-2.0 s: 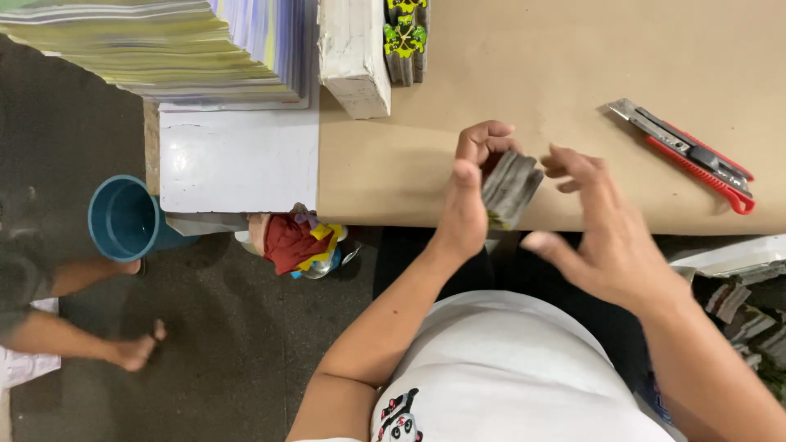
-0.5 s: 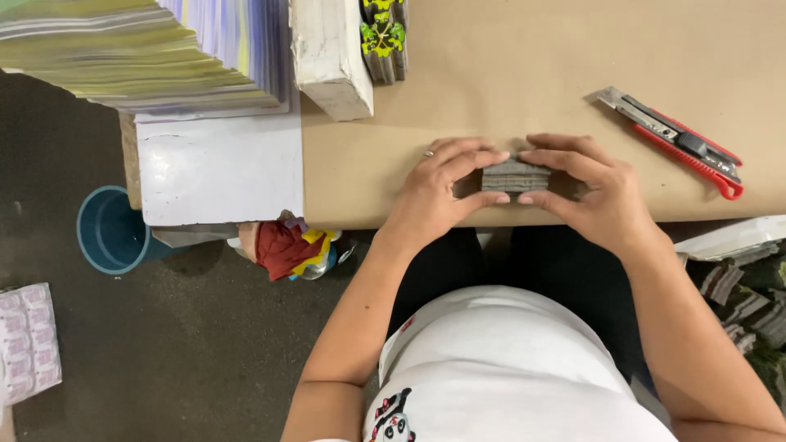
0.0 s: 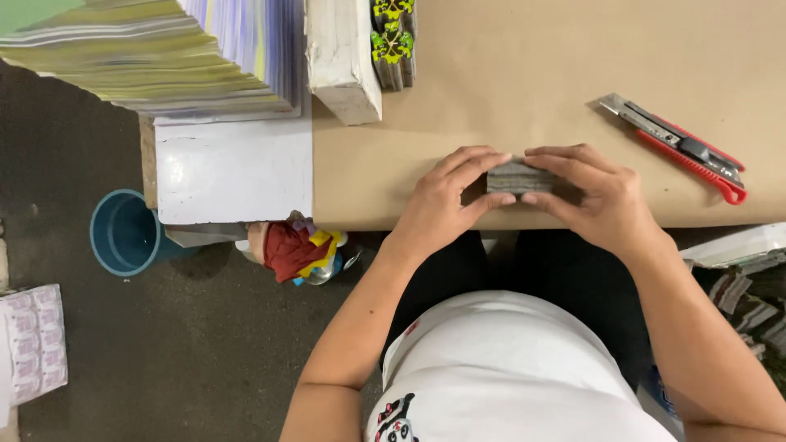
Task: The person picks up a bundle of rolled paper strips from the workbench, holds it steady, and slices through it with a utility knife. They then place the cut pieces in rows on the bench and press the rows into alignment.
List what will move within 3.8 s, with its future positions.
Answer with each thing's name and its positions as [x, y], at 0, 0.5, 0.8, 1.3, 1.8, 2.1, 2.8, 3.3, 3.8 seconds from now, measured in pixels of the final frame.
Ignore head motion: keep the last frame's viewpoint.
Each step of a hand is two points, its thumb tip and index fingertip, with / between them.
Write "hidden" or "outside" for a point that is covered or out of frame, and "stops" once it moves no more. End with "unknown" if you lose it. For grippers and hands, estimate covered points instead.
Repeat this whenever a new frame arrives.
grey paper bundle with green-yellow top: [519, 179] [500, 185] [471, 175] [402, 130] [397, 118] [402, 125] [388, 105] stops
left hand: [513, 201]/[507, 156] [482, 194]/[490, 156] [453, 170]/[461, 143] [396, 153]/[382, 122] [411, 162]/[381, 132] [396, 152]/[385, 132] [388, 151]/[383, 136] stops
right hand: [527, 198]/[533, 157] [510, 213]/[520, 157] [478, 214]/[490, 143] [418, 156]/[415, 94] [410, 142]/[415, 79] [434, 152]/[415, 97] [403, 130]/[432, 92] [405, 134]/[428, 91] [403, 134]/[425, 87]

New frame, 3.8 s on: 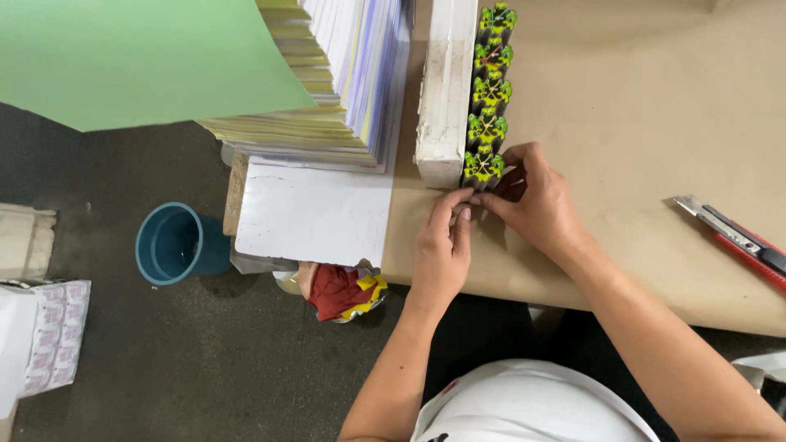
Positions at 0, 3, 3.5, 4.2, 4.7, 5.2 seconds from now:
grey paper bundle with green-yellow top: hidden hidden [576, 286] [571, 264] [585, 260] [592, 253]
left hand: [467, 211]/[468, 192] [616, 324]/[625, 270] [556, 308]/[567, 263] [561, 291]/[566, 240] [565, 277]/[577, 235] [572, 277]/[582, 222]
right hand: [480, 194]/[509, 157] [631, 266]/[673, 217] [581, 314]/[599, 264] [579, 300]/[583, 252] [595, 286]/[608, 244] [602, 273]/[614, 227]

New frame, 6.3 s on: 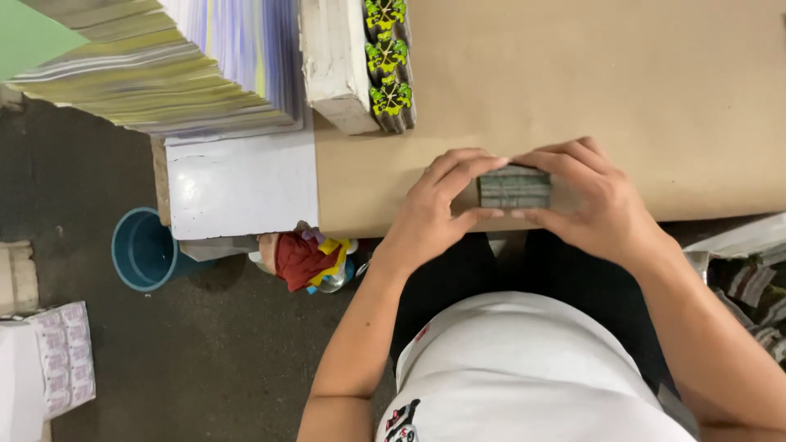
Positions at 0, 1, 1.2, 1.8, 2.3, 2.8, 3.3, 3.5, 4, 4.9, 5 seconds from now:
grey paper bundle with green-yellow top: [515, 189] [522, 178] [520, 172] [520, 181] [515, 177] [506, 189] outside outside outside outside outside
left hand: [500, 218]/[504, 160] [510, 202]/[498, 152] [515, 207]/[503, 143] [517, 215]/[510, 154] [503, 201]/[499, 147] [474, 191]/[492, 172] [446, 186]/[446, 191] [449, 183]/[445, 188] [461, 182]/[453, 187] outside outside
right hand: [524, 208]/[525, 154] [522, 216]/[534, 144] [523, 203]/[533, 147] [534, 218]/[540, 147] [527, 210]/[535, 149] [504, 225]/[504, 161] [447, 4]/outside outside outside outside outside

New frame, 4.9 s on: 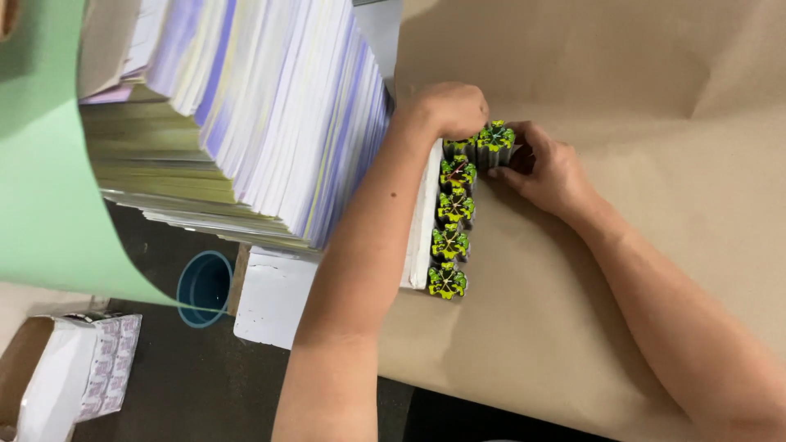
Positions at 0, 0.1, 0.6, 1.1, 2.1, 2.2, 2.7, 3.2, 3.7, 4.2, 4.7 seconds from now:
grey paper bundle with green-yellow top: [495, 142] [493, 142] [493, 141] [507, 134] [520, 141] [522, 141] [501, 139] stops
left hand: [471, 116]/[480, 123] [470, 120]/[476, 126] [472, 112]/[470, 116] [486, 115]/[475, 110] [479, 117]/[471, 115] [479, 107]/[473, 96] [474, 111]/[472, 111] [476, 112]/[475, 113] [495, 102]/[480, 104] stops
right hand: [494, 171]/[506, 129] [492, 169]/[505, 126] [495, 173]/[505, 112] [499, 147]/[497, 95] [517, 155]/[517, 110] [513, 160]/[515, 116] [499, 164]/[511, 117] [501, 163]/[504, 120] [508, 173]/[512, 108] [507, 174]/[510, 118] [497, 178]/[507, 116]

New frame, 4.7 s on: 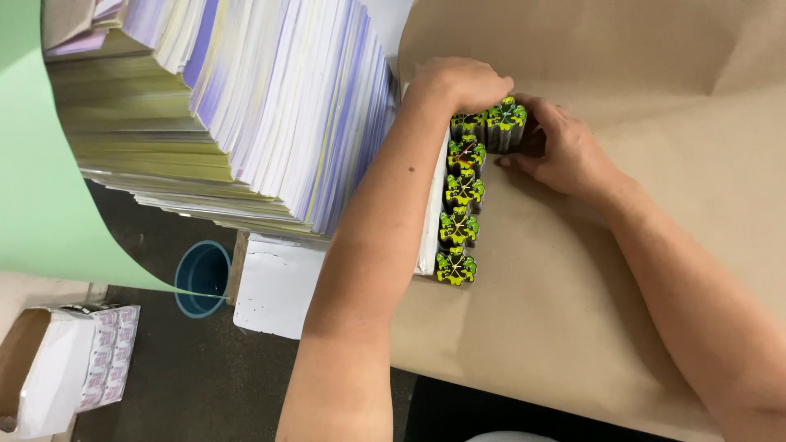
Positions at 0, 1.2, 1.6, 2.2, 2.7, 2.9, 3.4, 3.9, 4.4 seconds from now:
grey paper bundle with green-yellow top: [463, 190] [463, 190] [463, 190] [463, 190] [463, 190] [467, 191] [550, 205] [548, 219] [548, 220]
left hand: [501, 82]/[486, 82] [502, 79]/[488, 84] [502, 79]/[489, 87] [503, 79]/[487, 88] [504, 77]/[489, 83] [505, 75]/[493, 78] [507, 74]/[495, 81] [508, 78]/[497, 80] [511, 67]/[495, 75]
right hand: [505, 161]/[515, 95] [485, 176]/[465, 147] [487, 175]/[473, 140] [486, 179]/[475, 140] [513, 182]/[494, 159] [489, 209]/[480, 178] [543, 209]/[538, 187] [545, 224]/[540, 181] [540, 235]/[541, 185]

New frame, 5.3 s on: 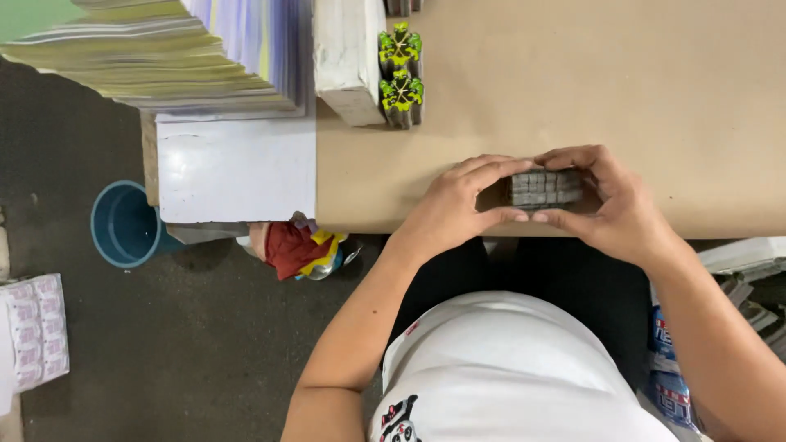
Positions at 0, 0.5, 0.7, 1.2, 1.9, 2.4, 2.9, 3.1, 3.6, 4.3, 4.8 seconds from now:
grey paper bundle with green-yellow top: [545, 188] [541, 192] [540, 190] [524, 161] [414, 18] [392, 19] [389, 22] [390, 17] [383, 13] stops
left hand: [527, 216]/[532, 157] [524, 212]/[524, 171] [525, 209]/[523, 166] [488, 187]/[479, 135] [440, 182]/[443, 170] [452, 188]/[457, 172] [452, 189]/[456, 175] [454, 187]/[459, 173] [456, 185]/[461, 173] [464, 182]/[467, 171] [444, 150]/[442, 140]
right hand: [539, 215]/[554, 163] [542, 211]/[545, 169] [540, 206]/[543, 164] [513, 191]/[542, 120] [427, 51]/outside [420, 49]/[411, 0] [430, 45]/outside [423, 51]/outside [422, 49]/[399, 4] [424, 4]/outside outside

